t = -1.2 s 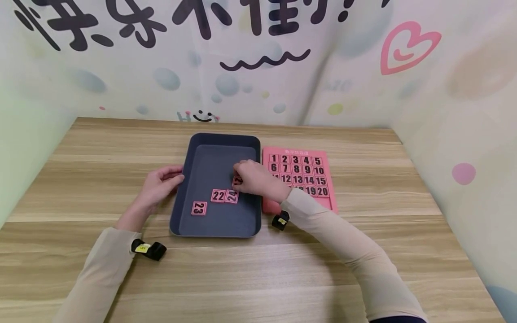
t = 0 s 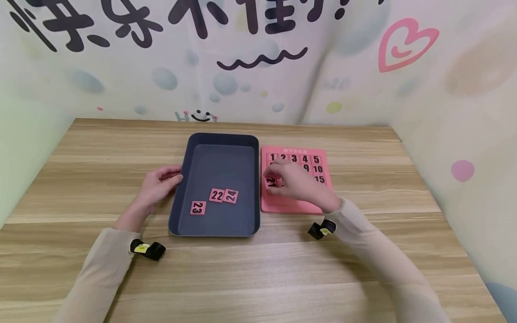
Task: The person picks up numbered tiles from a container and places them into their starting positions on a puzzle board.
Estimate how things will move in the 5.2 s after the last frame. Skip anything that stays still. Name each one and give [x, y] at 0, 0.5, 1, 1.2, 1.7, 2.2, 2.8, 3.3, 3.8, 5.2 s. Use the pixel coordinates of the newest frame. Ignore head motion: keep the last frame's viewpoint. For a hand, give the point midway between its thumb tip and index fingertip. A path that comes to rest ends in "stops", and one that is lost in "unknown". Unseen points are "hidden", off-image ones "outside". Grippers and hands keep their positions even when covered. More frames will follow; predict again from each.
pink number 21 tile: [271, 182] [275, 188] [275, 187] [274, 188] [274, 196] stops
right hand: [265, 183] [270, 190] [270, 189] [274, 191] [275, 199] [275, 201] [267, 192] [230, 185] [217, 181] [214, 196]

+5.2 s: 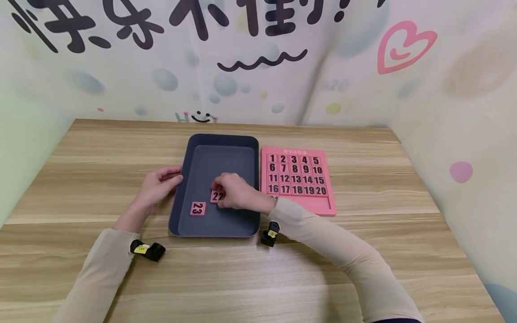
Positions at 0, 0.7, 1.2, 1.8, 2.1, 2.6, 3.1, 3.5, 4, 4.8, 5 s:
pink number 22 tile: [217, 196] [268, 190] [288, 200] stops
pink number 23 tile: [198, 208] [198, 208] [198, 208] [198, 208] [198, 208] [198, 208] [198, 208] [198, 208] [196, 209] [196, 202] [199, 194]
right hand: [214, 197] [265, 192] [284, 202] [282, 201] [273, 194] [220, 188] [191, 187] [193, 197] [197, 207] [200, 201] [204, 195]

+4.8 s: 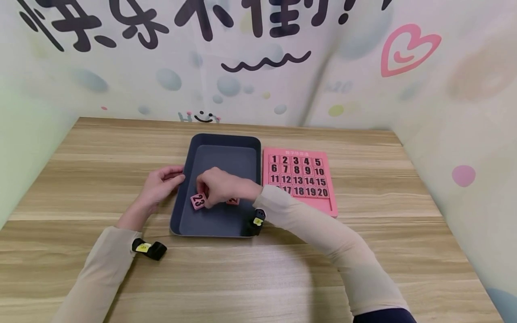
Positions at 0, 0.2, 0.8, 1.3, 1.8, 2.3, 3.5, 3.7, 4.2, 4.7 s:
pink number 23 tile: [198, 201] [201, 194] [240, 184] [279, 185] [290, 192] [289, 191] [300, 202] stops
right hand: [202, 200] [206, 194] [244, 185] [282, 188] [292, 194] [290, 194] [301, 203] [301, 204] [293, 194] [241, 185]

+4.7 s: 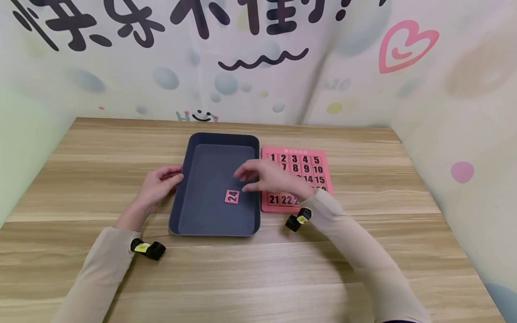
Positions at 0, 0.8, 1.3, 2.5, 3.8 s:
pink number 24 tile: [232, 196] [231, 196] [236, 188] [302, 192] [312, 200]
right hand: [239, 184] [229, 197] [236, 190] [299, 193] [311, 203]

